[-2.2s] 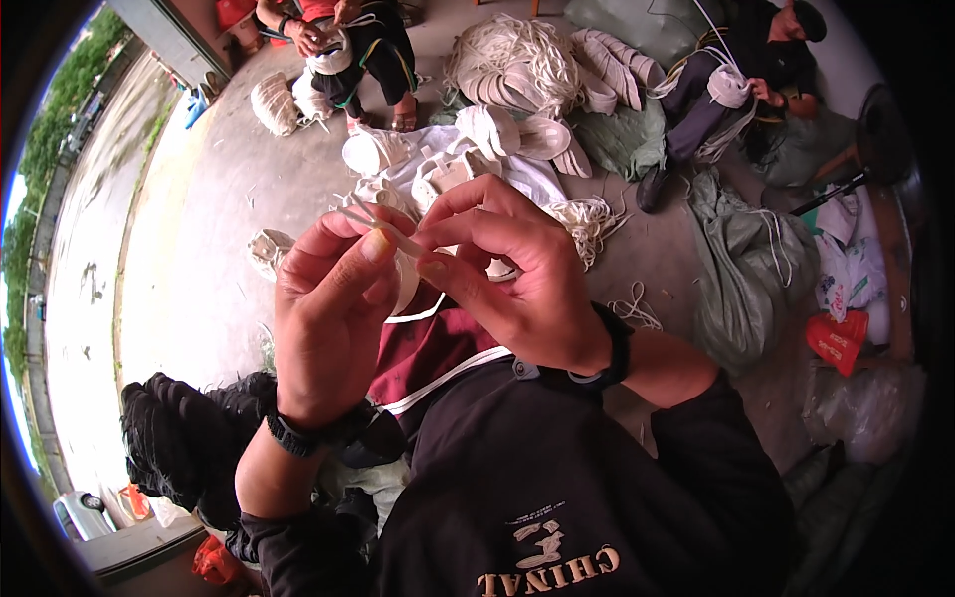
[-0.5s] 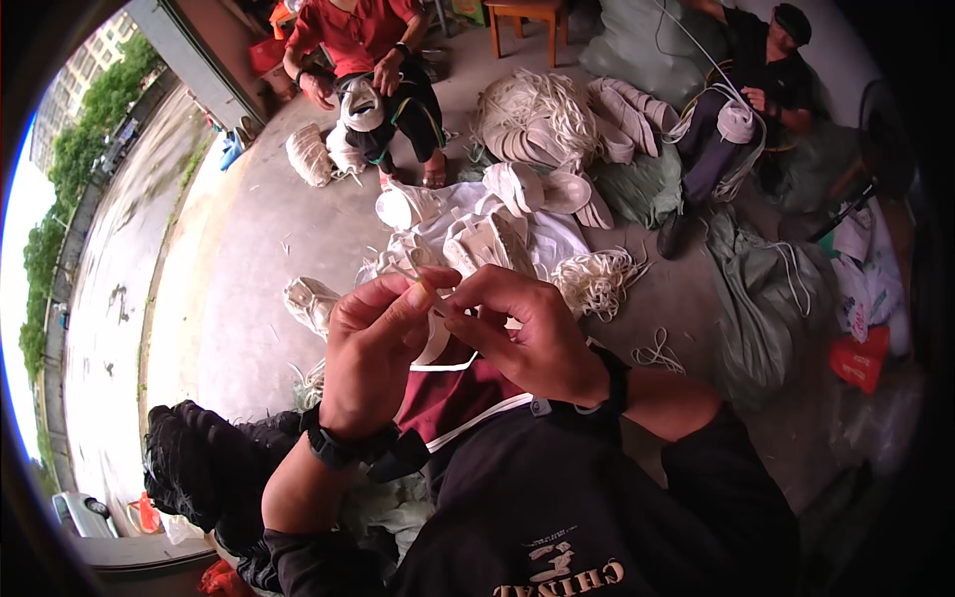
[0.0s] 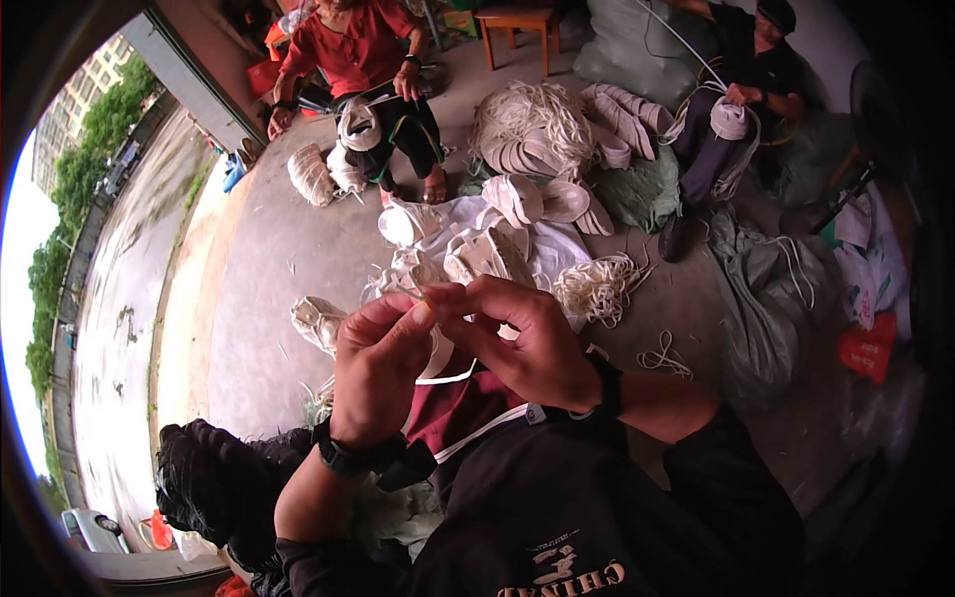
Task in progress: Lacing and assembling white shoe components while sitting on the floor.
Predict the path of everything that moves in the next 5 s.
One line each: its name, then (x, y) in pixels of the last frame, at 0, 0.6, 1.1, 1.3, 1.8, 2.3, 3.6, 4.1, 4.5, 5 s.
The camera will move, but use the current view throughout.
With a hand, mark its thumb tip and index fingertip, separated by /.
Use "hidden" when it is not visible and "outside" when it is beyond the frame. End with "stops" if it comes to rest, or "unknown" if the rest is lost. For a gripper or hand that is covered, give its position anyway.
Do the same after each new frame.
white flat shoelace: (433, 306) (438, 301) (434, 300) (434, 300) (437, 303) (430, 304) hidden hidden hidden (46, 161)
white sneaker: (430, 337) (430, 337) (430, 337) (430, 337) (430, 337) (430, 337) (400, 347) (400, 344) (404, 345) (414, 354)
right hand: (455, 321)/(452, 307) (463, 320)/(455, 303) (464, 319)/(449, 293) (465, 319)/(446, 291) (461, 320)/(453, 305) (460, 327)/(457, 305) (415, 346)/(428, 294) stops

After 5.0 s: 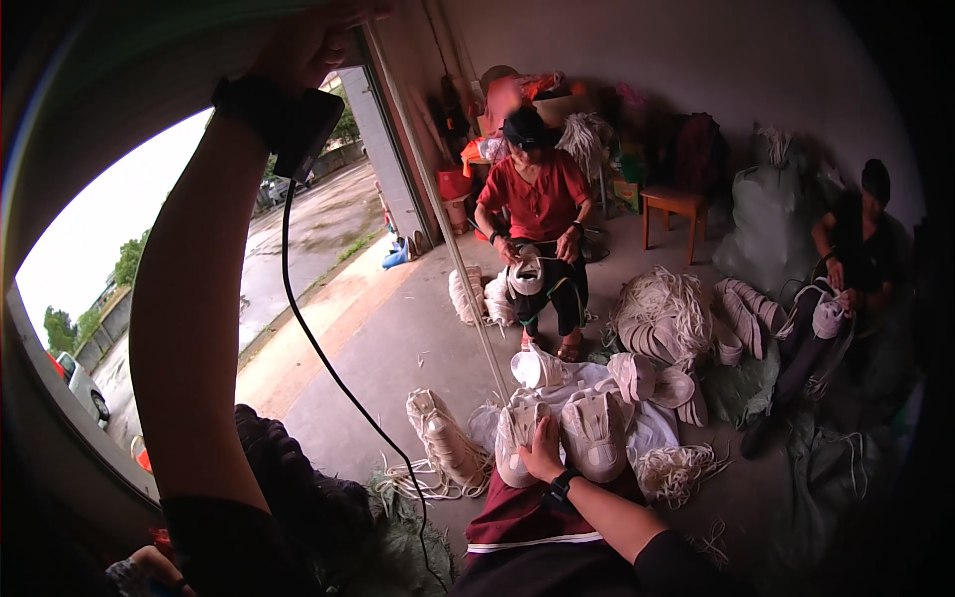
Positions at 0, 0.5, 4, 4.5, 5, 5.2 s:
white flat shoelace: (443, 224) (449, 226) hidden hidden (475, 352) (504, 370)

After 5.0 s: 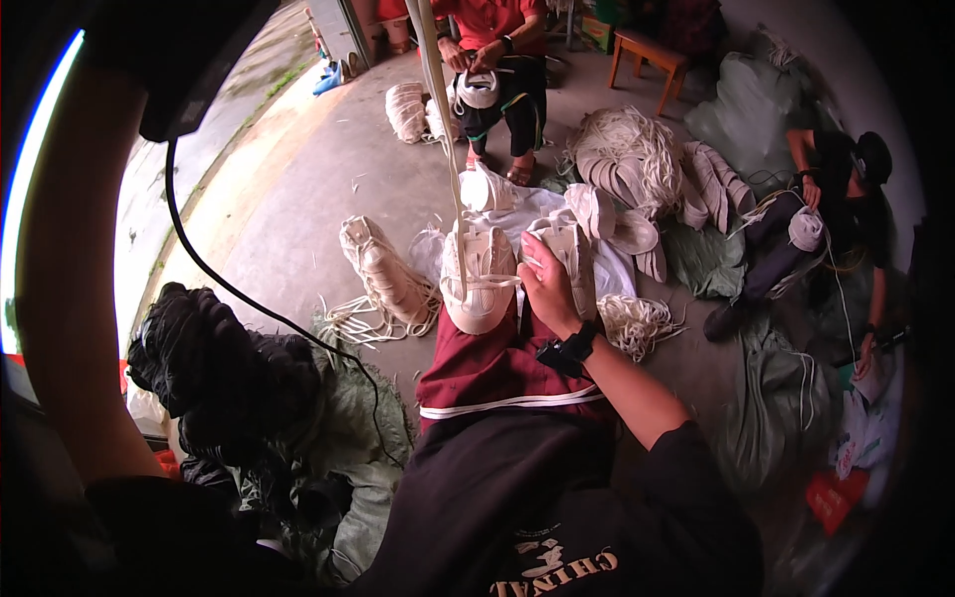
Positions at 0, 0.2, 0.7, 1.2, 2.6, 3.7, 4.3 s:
white flat shoelace: (449, 149) (500, 193) (481, 236) (457, 242) (590, 257) (611, 258) (658, 248)
left hand: outside (506, 126)/(518, 135) (483, 223)/(493, 230) (426, 214)/(433, 219) (465, 228)/(471, 224) (479, 243)/(478, 245) (496, 247)/(493, 247)
right hand: (528, 261)/(529, 230) (548, 241)/(536, 222) (497, 241)/(491, 239) (504, 213)/(504, 216) (806, 228)/(805, 222) (814, 244)/(813, 241) (827, 247)/(825, 243)

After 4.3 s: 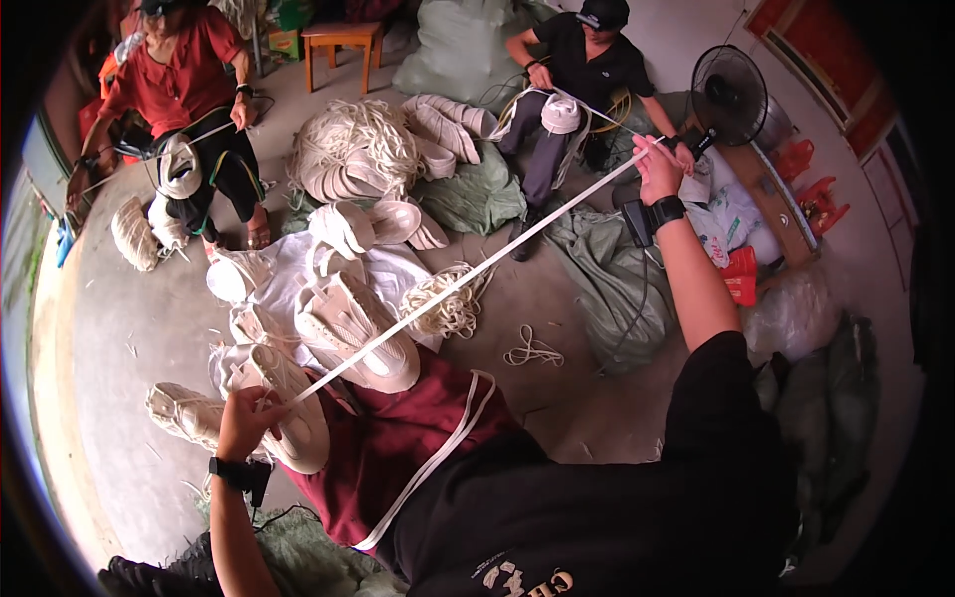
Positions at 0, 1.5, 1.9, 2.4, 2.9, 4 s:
white flat shoelace: (466, 278) (251, 429) (257, 445) (253, 438) (249, 438) (235, 432)
white sneaker: (284, 409) (264, 425) stops
left hand: (288, 407)/(284, 407) (250, 430)/(251, 421) (248, 438)/(248, 428) stops
right hand: (656, 137)/(648, 131) (254, 430)/(263, 436) (258, 431)/(267, 431) (258, 436)/(270, 433) (254, 436)/(265, 434) (256, 436)/(243, 383)

